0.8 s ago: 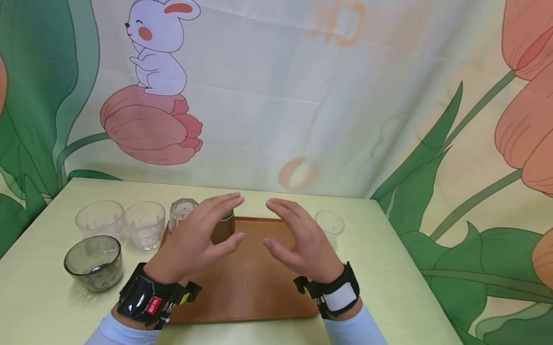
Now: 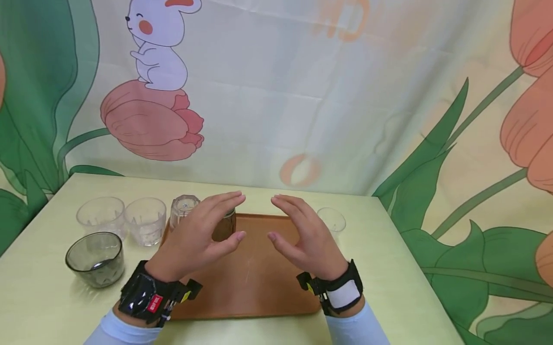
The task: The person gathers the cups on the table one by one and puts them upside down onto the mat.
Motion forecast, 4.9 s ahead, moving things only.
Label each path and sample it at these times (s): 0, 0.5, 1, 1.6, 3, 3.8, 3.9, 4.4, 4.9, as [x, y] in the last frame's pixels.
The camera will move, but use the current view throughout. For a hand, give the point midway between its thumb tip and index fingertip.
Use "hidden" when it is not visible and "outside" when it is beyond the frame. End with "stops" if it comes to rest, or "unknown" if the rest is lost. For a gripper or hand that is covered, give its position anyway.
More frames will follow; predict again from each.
left hand: [242, 211] [245, 212] [243, 211] [240, 210] [239, 210] [250, 220] [254, 223] stops
right hand: [265, 212] [267, 211] [264, 212] [275, 202] [308, 203] [308, 205] [308, 206] [304, 209] [304, 210]

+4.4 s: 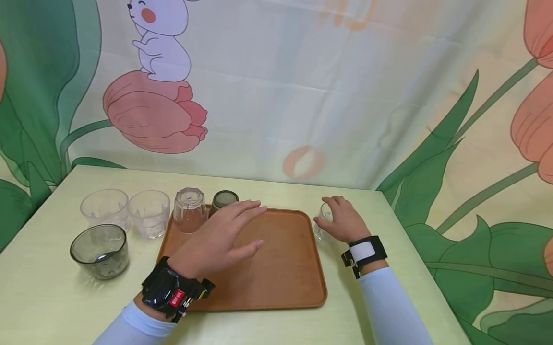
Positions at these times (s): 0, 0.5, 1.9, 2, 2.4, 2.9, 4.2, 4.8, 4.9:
clear faceted glass cup: [328, 221] [327, 222] [311, 218] [309, 218] [300, 219] [288, 220] [257, 227] [254, 223] [255, 222]
left hand: [260, 220] [259, 219] [254, 214] [253, 213] [252, 213] [251, 214] [253, 216] stops
right hand: [308, 204] [308, 205] [298, 199] [296, 199] [288, 200] [279, 202] [259, 206] stops

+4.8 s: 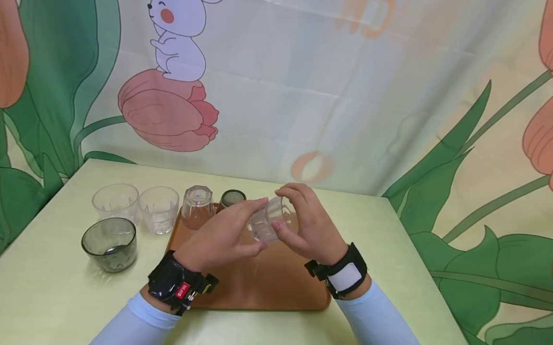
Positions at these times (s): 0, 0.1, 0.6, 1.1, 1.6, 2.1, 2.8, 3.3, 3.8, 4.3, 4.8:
right hand: [270, 203] [270, 203] [269, 204] [268, 205] [269, 212] [271, 214] [275, 212] stops

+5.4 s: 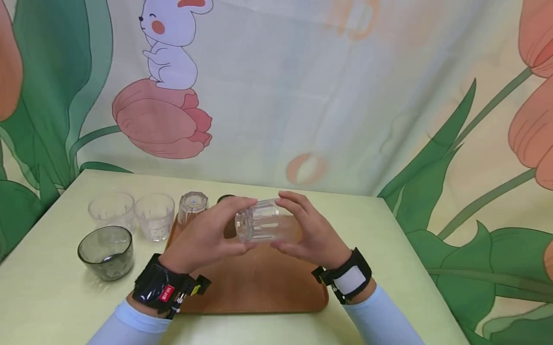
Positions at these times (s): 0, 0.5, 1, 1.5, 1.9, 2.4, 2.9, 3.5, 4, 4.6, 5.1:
clear faceted glass cup: [266, 222] [261, 223] [259, 224] [257, 223] [253, 219] [252, 219] [253, 220] [252, 220] [252, 220] [255, 214] [258, 214]
left hand: [252, 218] [251, 219] [252, 221] [252, 219] [249, 216] [247, 216] [248, 215] [248, 216] [248, 216] [253, 208] [258, 206]
right hand: [269, 218] [266, 219] [262, 220] [268, 218] [280, 213] [294, 220] [301, 238] stops

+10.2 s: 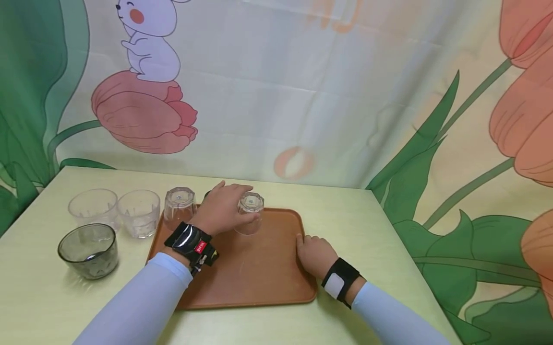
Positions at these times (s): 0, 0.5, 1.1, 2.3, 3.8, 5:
left hand: [253, 199] [248, 197] [239, 200] unknown
right hand: [291, 233] [292, 234] [291, 233] [294, 236] [261, 196] [250, 201]

